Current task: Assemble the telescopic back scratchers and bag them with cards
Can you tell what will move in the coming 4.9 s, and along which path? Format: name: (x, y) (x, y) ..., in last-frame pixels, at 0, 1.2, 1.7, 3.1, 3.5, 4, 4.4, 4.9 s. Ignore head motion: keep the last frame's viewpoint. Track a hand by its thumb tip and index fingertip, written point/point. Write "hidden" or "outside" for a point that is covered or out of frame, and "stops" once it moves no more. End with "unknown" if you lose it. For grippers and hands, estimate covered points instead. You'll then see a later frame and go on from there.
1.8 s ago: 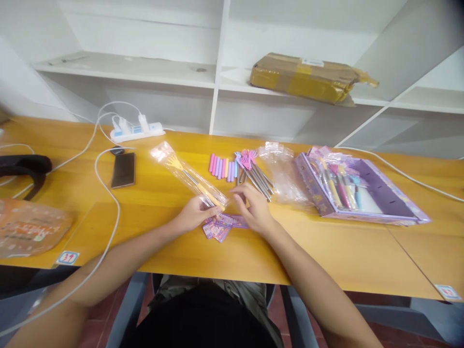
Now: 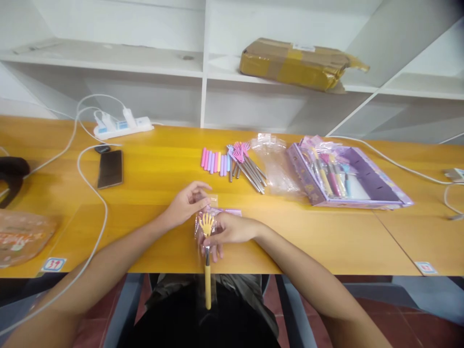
yellow back scratcher in clear bag: (207, 255) (212, 267) (212, 266) stops
small purple printed card: hidden (225, 195) (214, 197) (209, 211) (210, 212) (215, 215) stops
left hand: (211, 199)/(210, 191) (210, 205)/(212, 201) (212, 202)/(211, 194) (209, 196)/(212, 195) (209, 195)/(213, 195) (221, 228)/(216, 218) (221, 228)/(222, 218) (218, 217)/(220, 219)
right hand: (204, 246)/(203, 248) (222, 197)/(226, 201) (217, 200)/(217, 193) (218, 211)/(207, 208) (217, 204)/(213, 189) (221, 206)/(216, 213) (219, 203)/(213, 208) (217, 204)/(213, 209)

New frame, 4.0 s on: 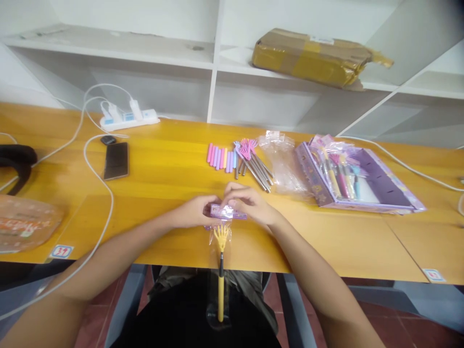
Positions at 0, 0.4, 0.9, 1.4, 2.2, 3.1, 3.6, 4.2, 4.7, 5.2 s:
yellow back scratcher in clear bag: (221, 262) (220, 261) (221, 261) (221, 261) (223, 259) (236, 171) (333, 166) (331, 162) (344, 170) (344, 170)
small purple printed card: (221, 211) (221, 210) (222, 211) (221, 208) (219, 207) (216, 127) hidden hidden hidden hidden
left hand: (226, 225)/(221, 214) (226, 224)/(227, 214) (224, 213)/(225, 215) (225, 216)/(222, 219) (224, 219)/(222, 208) (188, 169)/(193, 170) (202, 182)/(203, 181) (207, 188)/(207, 187) (199, 169)/(203, 164) (201, 157)/(203, 153)
right hand: (228, 202)/(222, 209) (226, 199)/(219, 205) (223, 200)/(218, 205) (219, 216)/(218, 208) (229, 214)/(221, 201) (238, 184)/(233, 184) (342, 173)/(343, 174) (343, 165)/(344, 158) (250, 174)/(254, 172) (262, 168)/(263, 168)

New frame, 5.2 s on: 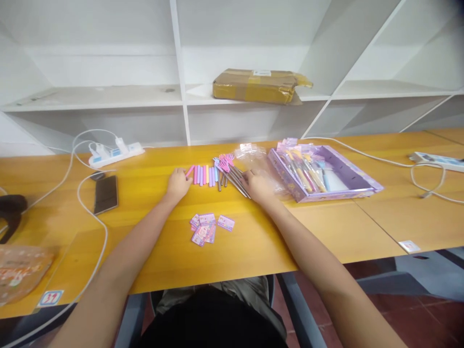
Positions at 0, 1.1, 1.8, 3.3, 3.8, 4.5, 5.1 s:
pink handle grip: (190, 172) (194, 211) (194, 215) (170, 212) (173, 216) (174, 219) (176, 218)
telescopic metal rod with pink claw: (243, 178) (234, 197) (232, 200) (210, 202) (210, 207) (208, 211) (208, 211)
left hand: (188, 178)/(188, 174) (192, 215)/(197, 211) (192, 218)/(199, 215) (160, 207)/(166, 205) (161, 210)/(165, 214) (164, 214)/(169, 220) (166, 214)/(171, 220)
right hand: (242, 179)/(243, 179) (234, 188)/(230, 195) (232, 192)/(227, 199) (234, 187)/(235, 196) (222, 206)/(229, 203) (217, 215)/(226, 207) (217, 218)/(225, 210)

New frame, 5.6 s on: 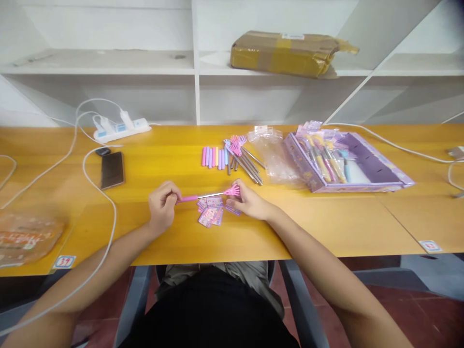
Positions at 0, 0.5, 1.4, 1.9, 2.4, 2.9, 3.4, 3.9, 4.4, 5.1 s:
pink handle grip: (187, 198) (190, 200) (191, 202) (193, 202) (196, 201) (198, 196) (198, 198) (197, 197) (197, 195) (145, 212)
telescopic metal rod with pink claw: (217, 194) (217, 196) (217, 197) (218, 197) (219, 198) (222, 194) (221, 191) (220, 191) (220, 190) (236, 207)
left hand: (174, 195)/(180, 203) (177, 196)/(182, 204) (179, 197)/(184, 208) (182, 198)/(185, 208) (183, 198)/(187, 208) (187, 192)/(189, 190) (202, 199)/(204, 198) (202, 200)/(204, 198) (201, 200)/(200, 199) (144, 212)/(143, 220)
right hand: (226, 202)/(234, 194) (226, 204)/(233, 194) (226, 206)/(232, 195) (226, 206)/(231, 196) (226, 206)/(230, 197) (226, 199)/(234, 193) (230, 190)/(229, 187) (228, 190)/(229, 193) (228, 191)/(226, 191) (341, 207)/(318, 203)

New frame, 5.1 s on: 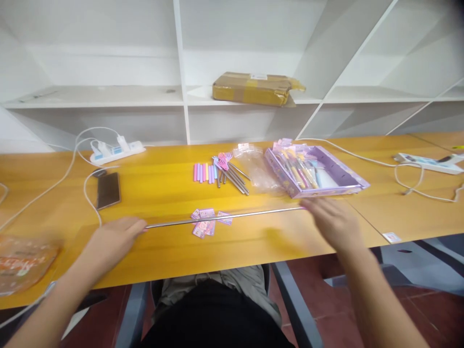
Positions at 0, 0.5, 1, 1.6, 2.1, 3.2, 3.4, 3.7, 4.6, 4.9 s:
pink handle grip: (143, 228) (153, 241) (160, 238) (203, 219) (206, 223) (203, 220) (151, 219) (144, 238) (152, 237) (192, 217)
telescopic metal rod with pink claw: (226, 217) (252, 235) (249, 226) (225, 215) (227, 217) (224, 216) (244, 208) (251, 225) (249, 223) (229, 200)
left hand: (143, 228)/(141, 236) (146, 243)/(142, 248) (155, 241)/(155, 242) (202, 223)/(206, 219) (205, 227)/(208, 223) (197, 223)/(194, 225) (151, 221)/(145, 228) (136, 241)/(129, 248) (148, 239)/(145, 242) (187, 220)/(187, 220)
right hand: (312, 210)/(295, 207) (348, 233)/(338, 222) (324, 222)/(322, 214) (245, 219)/(238, 210) (245, 217)/(239, 211) (247, 219)/(240, 212) (327, 208)/(320, 196) (355, 221)/(344, 215) (336, 216)/(331, 217) (268, 195)/(262, 193)

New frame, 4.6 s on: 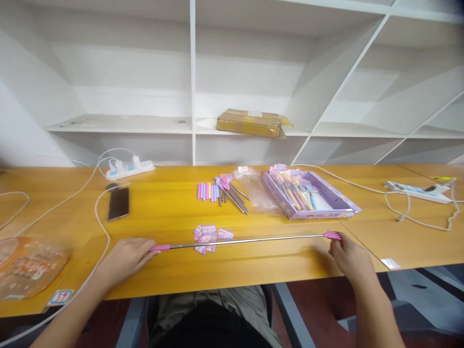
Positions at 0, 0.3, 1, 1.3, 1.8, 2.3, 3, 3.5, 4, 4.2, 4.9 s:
pink handle grip: (159, 248) (196, 231) (189, 212) (190, 215) (189, 213) (198, 229) (204, 221) (237, 227) (222, 232) stops
telescopic metal rod with pink claw: (250, 241) (231, 217) (203, 198) (203, 201) (200, 200) (213, 207) (216, 207) (227, 198) (206, 220) stops
clear plastic bag: hidden hidden (249, 184) (251, 186) (251, 187) (197, 206) (192, 245) (174, 215) (175, 211) (178, 215) (185, 217)
left hand: (155, 250)/(151, 253) (192, 234)/(192, 234) (191, 212)/(191, 220) (193, 214)/(192, 220) (192, 213)/(193, 211) (210, 233)/(212, 223) (208, 229)/(206, 235) (179, 203)/(180, 207) (181, 203)/(181, 207) (186, 206)/(185, 207) (194, 216)/(195, 215)
right hand: (334, 239)/(329, 240) (267, 215)/(262, 213) (258, 194)/(264, 191) (253, 196)/(260, 194) (262, 187)/(260, 189) (210, 228)/(200, 221) (210, 213)/(207, 213) (228, 200)/(224, 206) (208, 222)/(214, 233) (209, 221)/(217, 233) (210, 222)/(207, 215)

